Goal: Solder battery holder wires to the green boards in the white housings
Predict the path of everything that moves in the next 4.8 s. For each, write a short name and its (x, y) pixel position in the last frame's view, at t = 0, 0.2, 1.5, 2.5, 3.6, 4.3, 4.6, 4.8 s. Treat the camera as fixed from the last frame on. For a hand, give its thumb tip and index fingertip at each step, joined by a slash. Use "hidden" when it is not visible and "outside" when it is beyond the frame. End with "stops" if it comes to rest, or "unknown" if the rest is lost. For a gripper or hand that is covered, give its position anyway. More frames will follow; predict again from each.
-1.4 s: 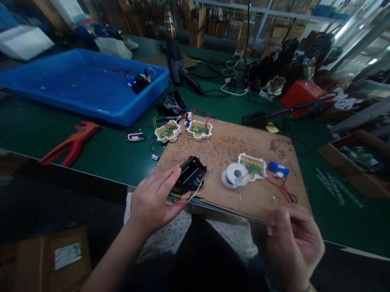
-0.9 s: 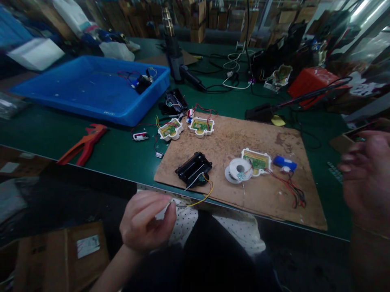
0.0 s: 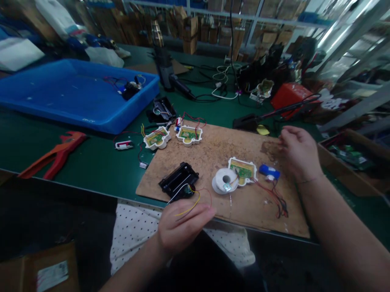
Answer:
black and red soldering iron: (286, 108) (286, 108) (317, 188) (277, 196) (271, 192) (276, 193) (272, 193) (267, 193)
left hand: (204, 214)/(212, 213) (209, 207)/(219, 205) (216, 196)/(219, 197) (219, 196)/(218, 200) stops

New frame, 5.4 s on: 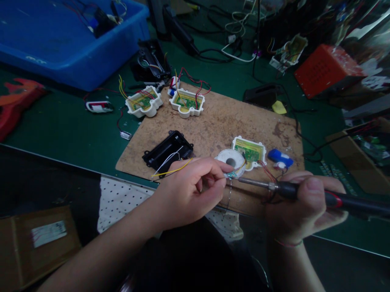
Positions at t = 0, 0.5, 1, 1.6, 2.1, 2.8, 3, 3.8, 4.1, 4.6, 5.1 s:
black and red soldering iron: (299, 192) (315, 194) (334, 185) (269, 178) (269, 179) (269, 179) (269, 179) (271, 175) (328, 179) (308, 190) (302, 189)
left hand: (220, 183)/(221, 185) (220, 184)/(220, 187) (219, 183)/(220, 186) (202, 209)/(211, 205) (166, 185)/(165, 186) (217, 190)/(224, 187) (221, 178)/(224, 175) (222, 182)/(221, 186) (220, 181)/(220, 187) stops
right hand: (307, 183)/(297, 190) (328, 183)/(309, 189) (309, 170)/(323, 160) (233, 175)/(255, 147) (234, 174)/(254, 148) (234, 175)/(256, 149) (235, 175)/(255, 150) (237, 174)/(262, 147) (349, 189)/(314, 154) (318, 176)/(297, 184) (308, 177)/(291, 185)

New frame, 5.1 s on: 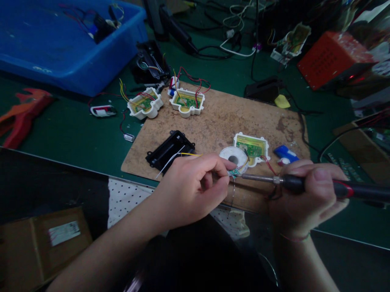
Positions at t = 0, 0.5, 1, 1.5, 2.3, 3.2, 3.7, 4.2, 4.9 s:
black and red soldering iron: (308, 185) (307, 185) (317, 186) (305, 183) (277, 177) (278, 175) (278, 176) (338, 186) (310, 184)
left hand: (223, 178)/(222, 186) (222, 179)/(222, 186) (223, 180)/(222, 185) (223, 179)/(222, 184) (187, 175)/(193, 164) (223, 175)/(229, 177) (224, 179)/(223, 182) (220, 179)/(219, 186) (222, 176)/(220, 182)
right hand: (314, 172)/(296, 181) (311, 172)/(297, 181) (326, 171)/(307, 180) (269, 167)/(280, 149) (239, 171)/(258, 149) (240, 170)/(258, 150) (240, 171)/(261, 148) (380, 191)/(307, 165) (312, 169)/(300, 181)

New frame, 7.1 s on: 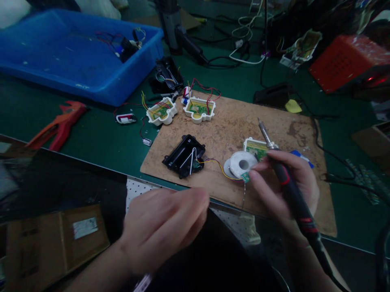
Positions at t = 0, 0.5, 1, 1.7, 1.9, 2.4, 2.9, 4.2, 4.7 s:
black and red soldering iron: (288, 185) (288, 183) (288, 183) (289, 183) (288, 182) (349, 189) (327, 200) hidden outside
left hand: (204, 205)/(214, 198) (193, 167)/(209, 159) (232, 174)/(235, 177) (235, 178)/(238, 182) (236, 180)/(238, 184) (236, 178)/(237, 183) (237, 179)/(237, 185) (236, 179)/(236, 184) (233, 177)/(237, 185)
right hand: (249, 176)/(269, 152) (250, 176)/(269, 152) (250, 176)/(269, 153) (250, 176)/(273, 151) (250, 175)/(272, 150) (383, 196)/(329, 165) (344, 191)/(311, 194) unknown

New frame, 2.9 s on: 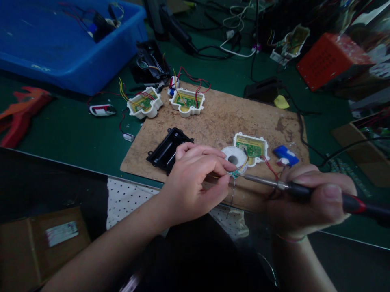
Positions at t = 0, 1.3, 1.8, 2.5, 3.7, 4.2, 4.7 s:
black and red soldering iron: (314, 195) hidden outside (321, 69) stops
black battery holder with wires: (168, 149) (168, 149) (168, 149) (168, 149) (190, 85) (41, 44) (80, 28)
white housing with green board and blue battery: (250, 148) (250, 148) (250, 148) (250, 148) (209, 55) outside (85, 1)
left hand: (225, 175)/(225, 182) (225, 176)/(225, 181) (222, 173)/(225, 182) (216, 178)/(224, 155) unknown

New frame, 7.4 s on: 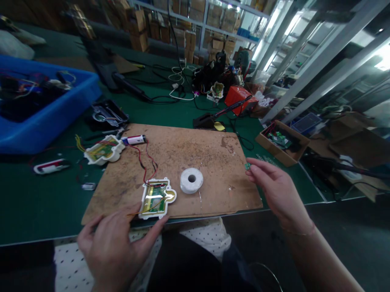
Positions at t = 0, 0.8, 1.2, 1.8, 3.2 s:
small green circuit board: (247, 166) (186, 184) stops
right hand: (251, 167)/(247, 161) (187, 186)/(183, 185) (188, 184)/(183, 181) (197, 179)/(195, 172) (216, 181)/(218, 179)

